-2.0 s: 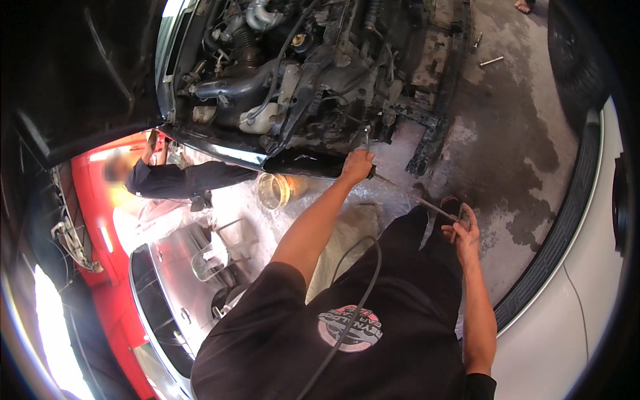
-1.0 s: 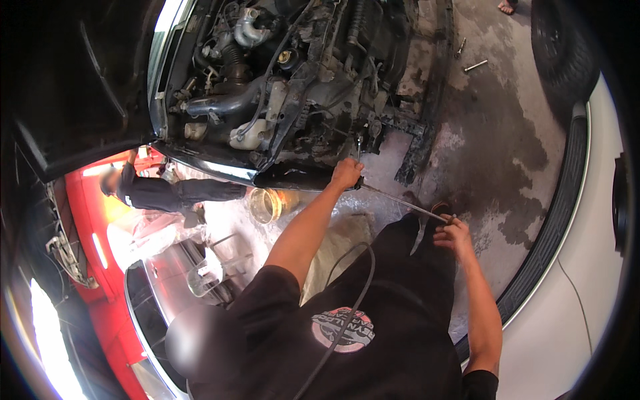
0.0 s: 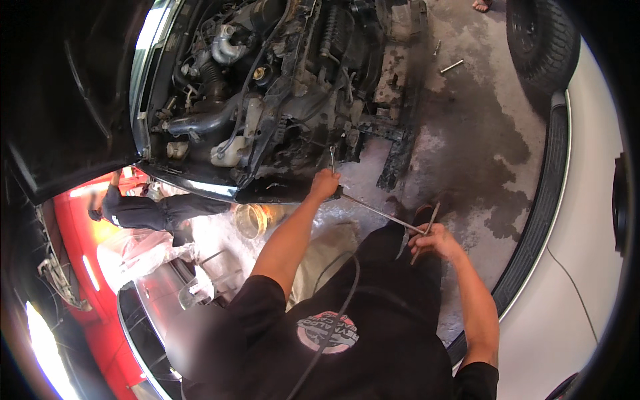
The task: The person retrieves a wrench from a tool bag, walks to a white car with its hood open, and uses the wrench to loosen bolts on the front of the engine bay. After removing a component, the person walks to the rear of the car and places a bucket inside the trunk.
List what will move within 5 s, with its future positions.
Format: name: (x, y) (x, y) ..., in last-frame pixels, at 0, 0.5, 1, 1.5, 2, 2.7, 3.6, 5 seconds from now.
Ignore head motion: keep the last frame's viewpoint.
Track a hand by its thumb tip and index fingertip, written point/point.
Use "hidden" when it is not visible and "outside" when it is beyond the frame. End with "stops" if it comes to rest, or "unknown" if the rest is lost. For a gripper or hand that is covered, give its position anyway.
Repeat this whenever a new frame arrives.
right hand: (420, 242)/(414, 234) (430, 228)/(425, 223) (424, 229)/(429, 213) (424, 232)/(420, 223) (431, 228)/(424, 221) (428, 229)/(437, 210) (424, 232)/(427, 226) (418, 230)/(414, 221)

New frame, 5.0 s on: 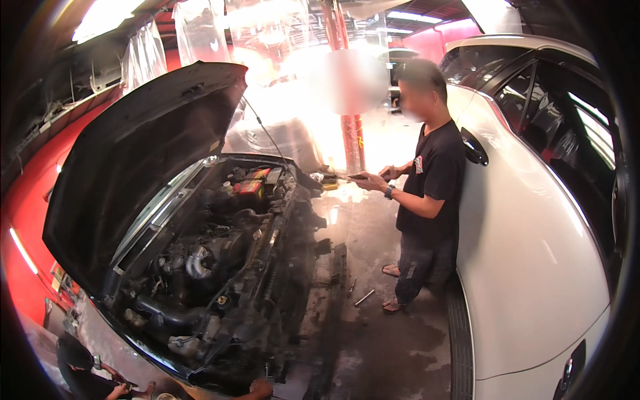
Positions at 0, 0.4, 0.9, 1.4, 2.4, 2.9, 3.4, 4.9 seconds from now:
right hand: outside outside outside/(350, 399) outside outside/(350, 399) outside (341, 398)/outside outside

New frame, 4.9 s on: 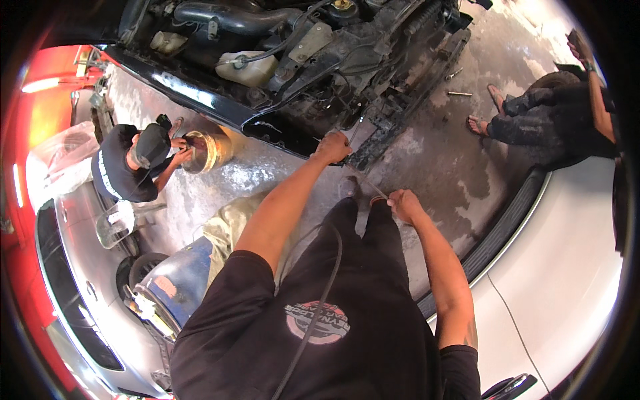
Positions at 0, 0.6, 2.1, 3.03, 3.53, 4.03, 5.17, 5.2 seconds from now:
T-handle socket wrench: (374, 186) (375, 185) (383, 196) (361, 182) (363, 187) (357, 173) (381, 205) (380, 204)
silver combination wrench: (354, 133) (349, 134) (342, 134) (341, 131) (340, 130) (342, 131) (337, 152) (336, 152)
small black bracket: (342, 160) (340, 160) (340, 159) (336, 158) (334, 158) (346, 160) (362, 177) (362, 176)
left hand: (351, 151)/(345, 147) (345, 152)/(339, 147) (343, 150)/(335, 149) (340, 150)/(333, 146) (339, 149)/(333, 145) (341, 150)/(334, 148) (349, 158)/(350, 163) (352, 160)/(353, 165)
right hand: (389, 202)/(394, 201) (348, 172)/(348, 169) (346, 170)/(348, 161) (339, 165)/(342, 168) (343, 163)/(343, 165) (349, 165)/(349, 162) (373, 183)/(368, 177) (373, 183)/(369, 177)

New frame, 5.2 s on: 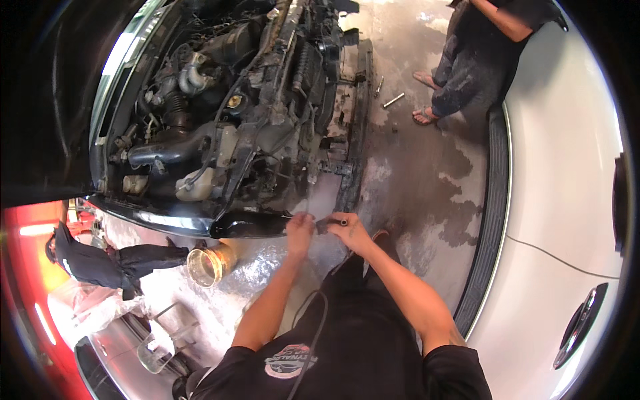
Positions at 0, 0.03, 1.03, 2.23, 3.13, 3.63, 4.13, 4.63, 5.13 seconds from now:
T-handle socket wrench: (347, 240) (346, 240) (395, 250) (443, 188) (447, 193) (427, 203) (413, 203) (417, 207) (410, 213)
silver combination wrench: (296, 216) (294, 217) (358, 216) (431, 178) (426, 191) (415, 196) (400, 196) (338, 206) (327, 215)
small black bracket: (323, 226) (323, 225) (350, 243) (436, 217) (418, 228) (394, 228) (385, 218) (374, 206) (364, 228)
left hand: (308, 216)/(312, 219) (311, 216)/(314, 219) (352, 227)/(356, 235) (435, 203)/(440, 207) (411, 208)/(419, 212) (389, 210)/(395, 206) (413, 209)/(409, 220) (356, 206)/(366, 216) (334, 210)/(349, 225)
right hand: (329, 226)/(325, 224) (329, 226)/(325, 223) (381, 234)/(377, 228) (425, 161)/(418, 166) (425, 170)/(417, 172) (407, 193)/(403, 192) (391, 185)/(389, 185) (391, 193)/(386, 190) (384, 205)/(373, 196)

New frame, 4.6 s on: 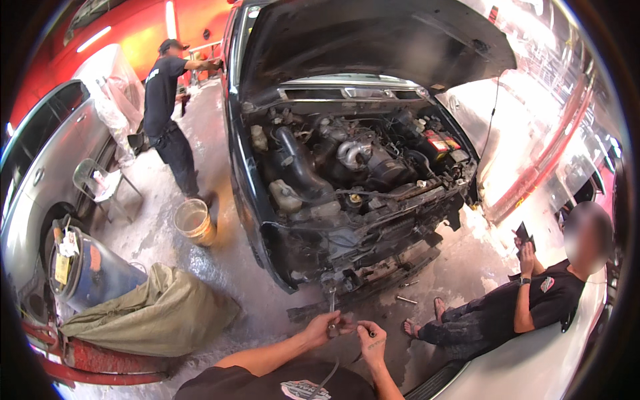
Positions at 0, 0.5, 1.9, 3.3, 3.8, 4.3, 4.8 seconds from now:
T-handle socket wrench: (364, 348) (362, 343) (345, 342) (330, 318) (336, 327) (330, 338) (345, 324)
silver combination wrench: (332, 303) (329, 298) (304, 324) (327, 321) (338, 328) (332, 326) (360, 298)
small black bracket: (346, 324) (336, 323) (298, 339) hidden hidden hidden hidden
left hand: (339, 314)/(337, 323) (334, 301)/(333, 313) (307, 329)/(305, 335) (328, 323)/(324, 329) (335, 332)/(330, 340) (328, 330)/(331, 338) (355, 306)/(355, 314)
right hand: (362, 327)/(361, 325) (356, 326)/(356, 317) (348, 325)/(348, 324) (385, 281)/(388, 281) (388, 313)/(387, 312) (336, 338)/(330, 331) (363, 319)/(364, 310)

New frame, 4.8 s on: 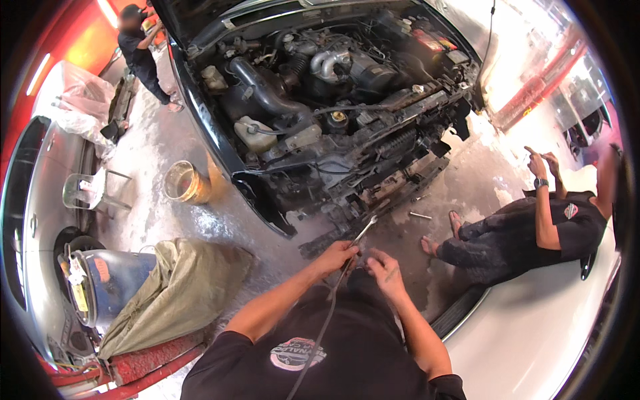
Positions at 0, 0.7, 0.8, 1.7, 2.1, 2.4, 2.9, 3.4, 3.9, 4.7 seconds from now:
T-handle socket wrench: (348, 270) (394, 190) (398, 190) (397, 255) (373, 229) (373, 216) (378, 206) hidden hidden hidden
silver combination wrench: (361, 235) (362, 206) (367, 213) (399, 237) (376, 215) (376, 205) (382, 199) hidden hidden hidden
left hand: (357, 246)/(359, 255) (362, 222)/(363, 228) (370, 225)/(370, 234) (350, 127)/(346, 114) (341, 123)/(330, 119) (338, 124)/(325, 121) (341, 130)/(333, 121) (350, 124)/(342, 120) (374, 174)/(374, 160) outside
right hand: (367, 264)/(367, 250) (380, 210)/(378, 206) (384, 208)/(382, 204) (397, 238)/(396, 239) (373, 217)/(371, 219) (376, 207)/(375, 209) (378, 201)/(377, 203) (362, 267)/(362, 267) (400, 267)/(397, 266) (319, 266)/(309, 259)

